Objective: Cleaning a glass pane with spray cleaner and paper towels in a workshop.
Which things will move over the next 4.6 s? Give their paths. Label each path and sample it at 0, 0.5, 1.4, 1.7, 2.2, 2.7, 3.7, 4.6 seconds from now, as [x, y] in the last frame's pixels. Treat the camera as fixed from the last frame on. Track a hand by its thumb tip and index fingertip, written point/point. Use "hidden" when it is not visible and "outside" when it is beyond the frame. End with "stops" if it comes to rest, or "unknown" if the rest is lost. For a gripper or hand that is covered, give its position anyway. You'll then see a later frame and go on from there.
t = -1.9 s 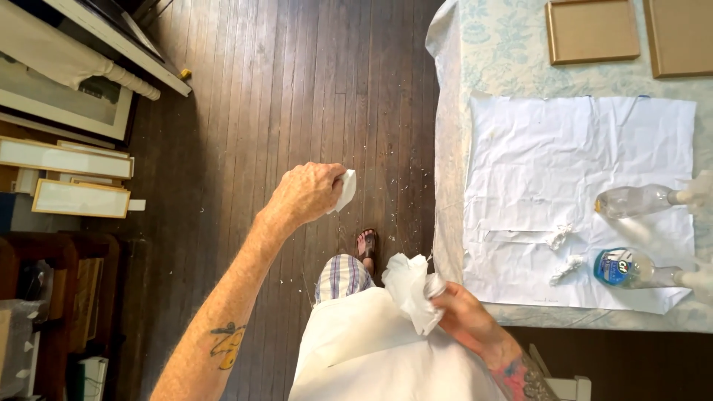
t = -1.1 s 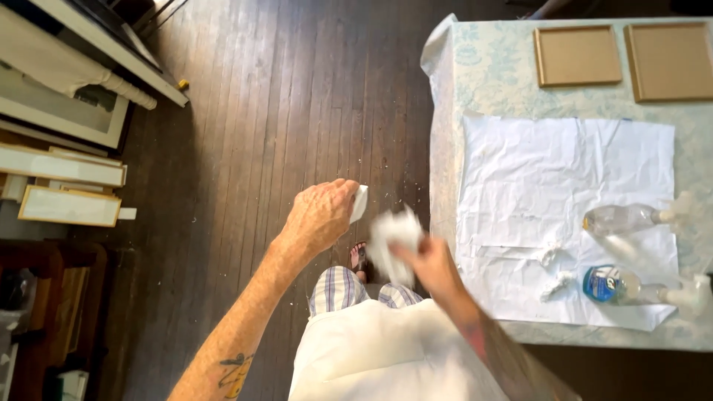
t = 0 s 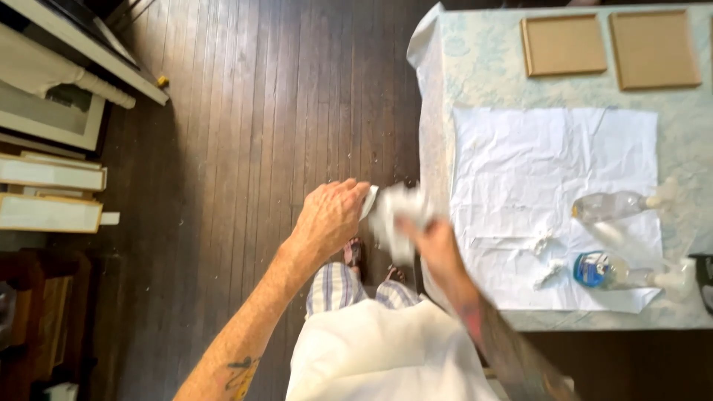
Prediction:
clear glass pane: [365, 262] [378, 257] [361, 261] [365, 255] [368, 257] [354, 257] outside [233, 46]
folded white paper towel: [369, 200] [367, 199] [350, 205] [353, 207] [355, 207] [332, 205] [122, 183] [180, 172]
crumpled white paper towel: [401, 217] [402, 199] [397, 256] [395, 200] [398, 208] [457, 253] outside outside
left hand: [357, 196]/[364, 195] [359, 196]/[365, 196] [344, 193]/[346, 199] [350, 195]/[351, 200] [348, 198]/[349, 203] [342, 196]/[341, 203] [82, 201]/[106, 171] [156, 188]/[178, 160]
right hand: [392, 219]/[397, 220] [388, 206]/[396, 212] [384, 257]/[386, 249] [383, 206]/[385, 210] [381, 204]/[386, 209] [462, 244]/[455, 238] outside outside

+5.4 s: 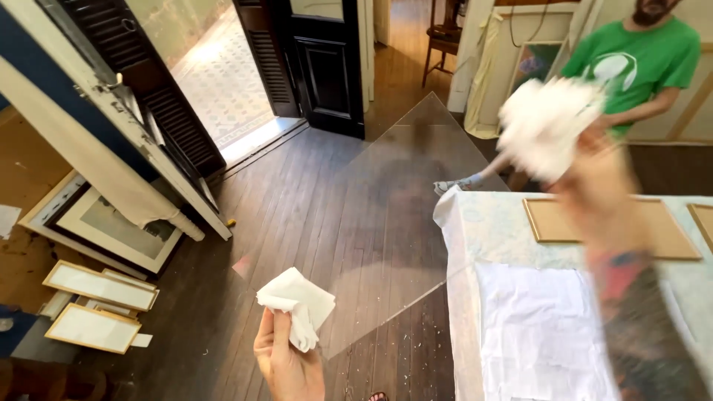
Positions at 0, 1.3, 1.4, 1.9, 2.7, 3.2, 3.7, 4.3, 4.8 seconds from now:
clear glass pane: [379, 223] [390, 234] [384, 237] [395, 233] [434, 220] [423, 204] [391, 186] [429, 247] [515, 352]
folded white paper towel: [297, 304] [317, 311] [316, 312] [326, 293] [361, 241] [343, 229] [310, 235] [359, 267] [466, 335]
crumpled white paper towel: [548, 125] [374, 215] [462, 124] [471, 122] [523, 196] [378, 213] [416, 205] [642, 342] [547, 380]
left hand: [281, 309]/[285, 295] [299, 318]/[303, 301] [302, 316]/[305, 298] [311, 298]/[313, 282] [349, 239]/[352, 233] [334, 232]/[340, 225] [296, 234]/[300, 227] [352, 263]/[354, 260] [462, 330]/[463, 334]
right hand: [539, 148]/[547, 113] [415, 211]/[388, 201] [443, 184]/[420, 165] [433, 190]/[420, 173] [511, 222]/[500, 208] [394, 224]/[390, 205] [428, 239]/[440, 217] [633, 349]/[645, 332] [544, 395]/[548, 373]

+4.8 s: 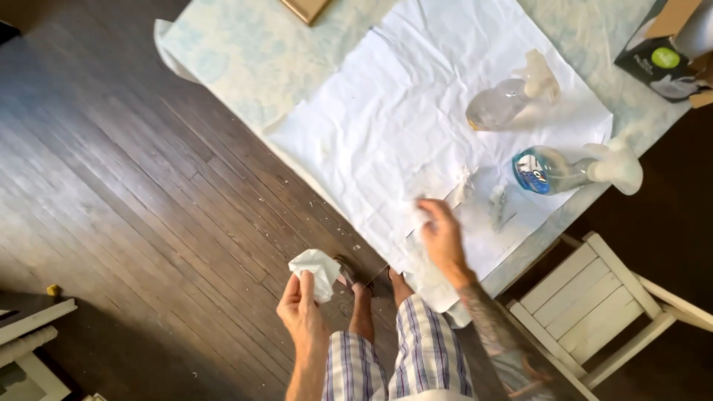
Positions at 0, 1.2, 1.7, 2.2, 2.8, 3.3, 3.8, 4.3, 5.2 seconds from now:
crumpled white paper towel: [419, 212] [360, 234] [398, 181] [355, 247] [348, 222] [361, 262] [403, 186] [356, 216] [381, 211]
left hand: [306, 277]/[313, 270] [313, 273]/[321, 268] [317, 274]/[325, 268] [313, 271]/[324, 267] [304, 268]/[325, 267] [294, 276]/[325, 281] [302, 275]/[318, 263] [306, 268]/[320, 261] [303, 266]/[313, 251]
right hand: [426, 228]/[415, 206] [378, 247]/[361, 233] [380, 214]/[377, 184] [368, 265]/[354, 241] [351, 240]/[343, 228] [368, 261]/[355, 250] [389, 202]/[384, 193] [367, 224]/[360, 210] [370, 232]/[359, 227]

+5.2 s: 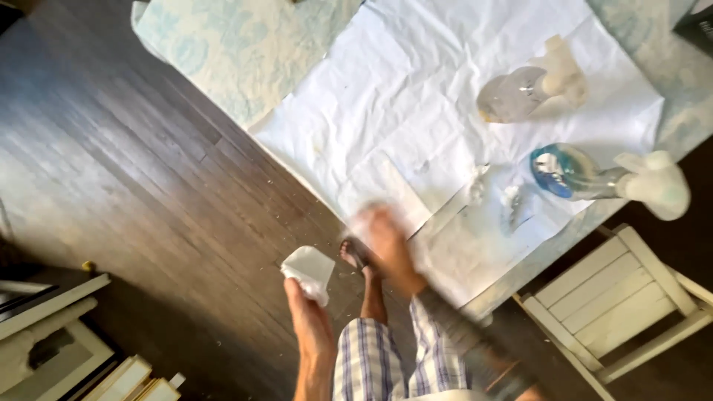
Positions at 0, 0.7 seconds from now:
crumpled white paper towel: [371, 219] [432, 280]
left hand: [284, 280]/[299, 258] [299, 285]/[297, 265]
right hand: [358, 242]/[346, 237] [444, 296]/[438, 280]

